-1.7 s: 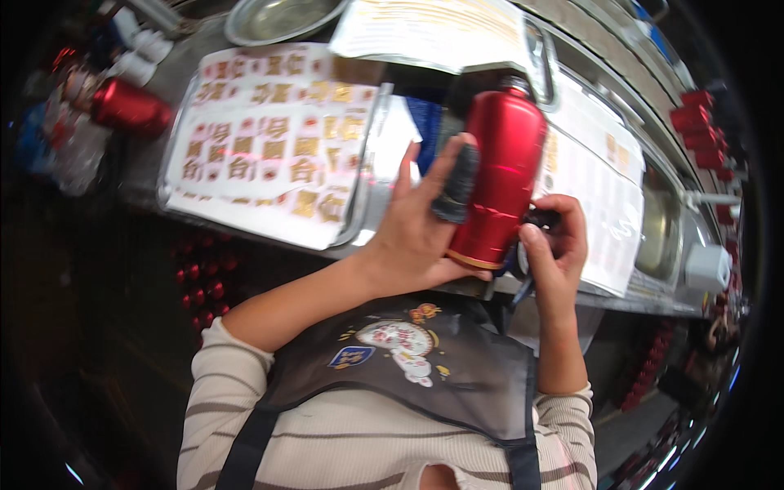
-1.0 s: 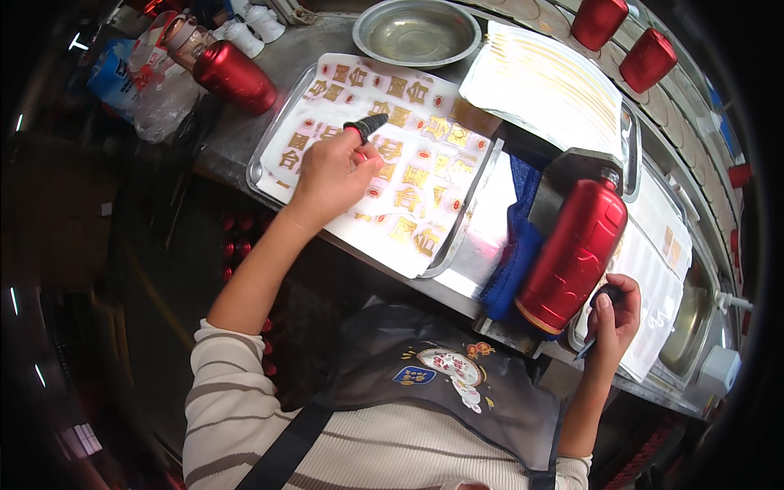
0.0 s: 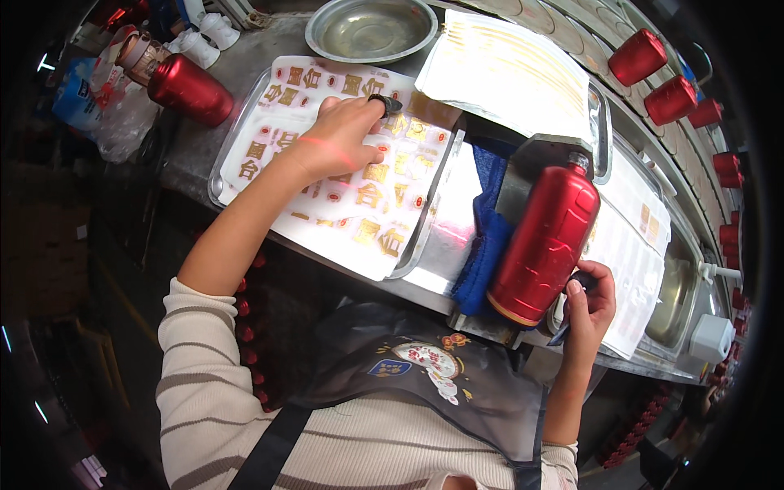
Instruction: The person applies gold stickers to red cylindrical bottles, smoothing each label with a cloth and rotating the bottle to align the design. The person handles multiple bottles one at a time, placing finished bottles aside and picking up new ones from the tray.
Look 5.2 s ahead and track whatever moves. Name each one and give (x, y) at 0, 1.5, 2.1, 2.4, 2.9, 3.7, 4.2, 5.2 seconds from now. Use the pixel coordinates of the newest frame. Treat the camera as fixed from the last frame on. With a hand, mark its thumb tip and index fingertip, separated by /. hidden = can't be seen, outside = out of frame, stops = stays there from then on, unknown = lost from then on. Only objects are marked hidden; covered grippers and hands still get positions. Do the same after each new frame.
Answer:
gold character sticker: hidden (365, 39) (407, 98) (527, 258) (537, 226) (539, 229) (545, 224) (549, 228)
dark blue scraper: (568, 306) (572, 295) (558, 317) (552, 316) (550, 287) (559, 280) (553, 290) (569, 283)
left hand: (377, 155)/(372, 129) (360, 16)/(354, 6) (408, 83)/(405, 68) (546, 242)/(578, 205) (577, 193)/(570, 183) (537, 182)/(531, 131) (538, 261)/(530, 181) (537, 266)/(524, 182)
right hand: (569, 284)/(579, 265) (573, 274)/(580, 261) (514, 321)/(569, 257) (522, 309)/(569, 250) (547, 259)/(569, 221) (562, 261)/(573, 223) (556, 260)/(574, 220) (549, 247)/(576, 197)

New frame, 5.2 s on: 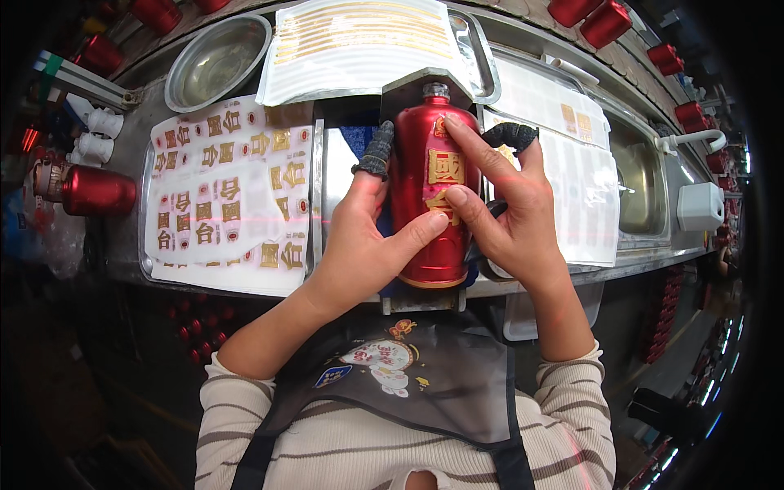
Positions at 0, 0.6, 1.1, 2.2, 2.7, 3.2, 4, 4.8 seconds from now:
dark blue scraper: (488, 223) (489, 224) (493, 213) (481, 199) (489, 195) (493, 240) (482, 204) (474, 217)
left hand: (442, 221)/(399, 139) (443, 220)/(403, 144) (434, 153)/(405, 117) (438, 110)/(419, 107) (449, 121)/(413, 112) (434, 166)/(399, 135) (441, 223)/(398, 190) (416, 210)/(395, 151)
right hand: (448, 194)/(450, 127) (447, 198)/(454, 125) (481, 146)/(479, 120) (454, 129)/(470, 117) (467, 128)/(470, 114) (479, 190)/(478, 163) (480, 191)/(487, 161) (468, 259)/(461, 248)

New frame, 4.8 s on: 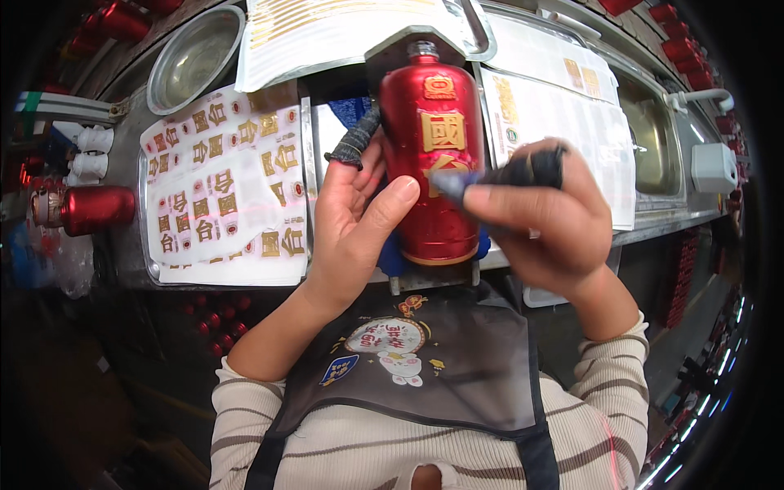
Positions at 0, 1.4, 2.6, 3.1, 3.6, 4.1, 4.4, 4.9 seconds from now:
dark blue scraper: (478, 186) (490, 204) (523, 139) (519, 201) (517, 199) (507, 203) (511, 191) (499, 233)
left hand: (413, 183)/(387, 121) (403, 164)/(400, 133) (442, 242)/(447, 205) (440, 147)/(411, 113) (425, 164)/(381, 100) (424, 238)/(423, 191) (332, 158)/(324, 130) (212, 83)/(209, 78)
right hand: (475, 233)/(466, 221) (482, 199)/(501, 176) (504, 140)/(513, 123) (500, 217)/(514, 192) (512, 176)/(528, 168) (504, 180)/(519, 170) (515, 174)/(524, 157) (457, 245)/(484, 188)

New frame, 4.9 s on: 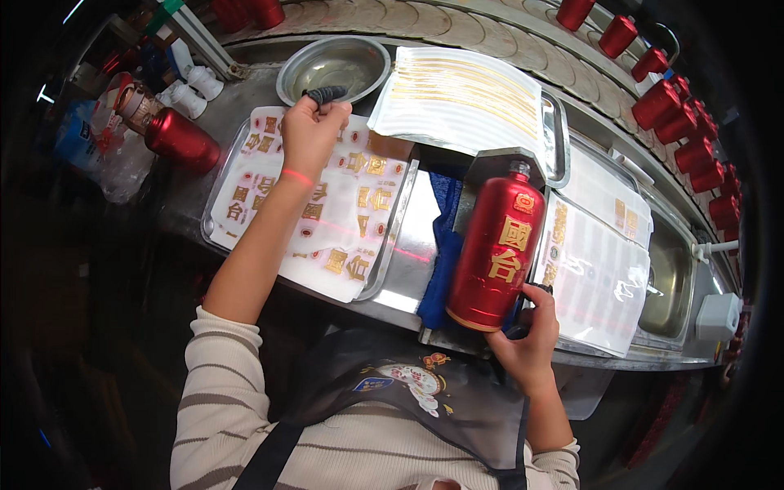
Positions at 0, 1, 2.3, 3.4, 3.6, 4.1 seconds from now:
red bottle: (497, 249) (480, 243) stops
dark blue scraper: (519, 323) (553, 339) (629, 324) (625, 391) (539, 378) (537, 354)
gold strip sticker with green emblem: (555, 245) (552, 253) hidden (572, 340) (482, 329) (485, 294)
left hand: (343, 106)/(341, 99) (365, 184)/(366, 165) (368, 204)/(371, 190) (537, 335)/(549, 306) (431, 314)/(438, 283) (435, 269)/(431, 260)
right hand: (483, 323)/(521, 284) (546, 324)/(546, 298) (631, 289)/(635, 297) (623, 351)/(629, 353) (536, 341)/(541, 341) (536, 307)/(536, 309)

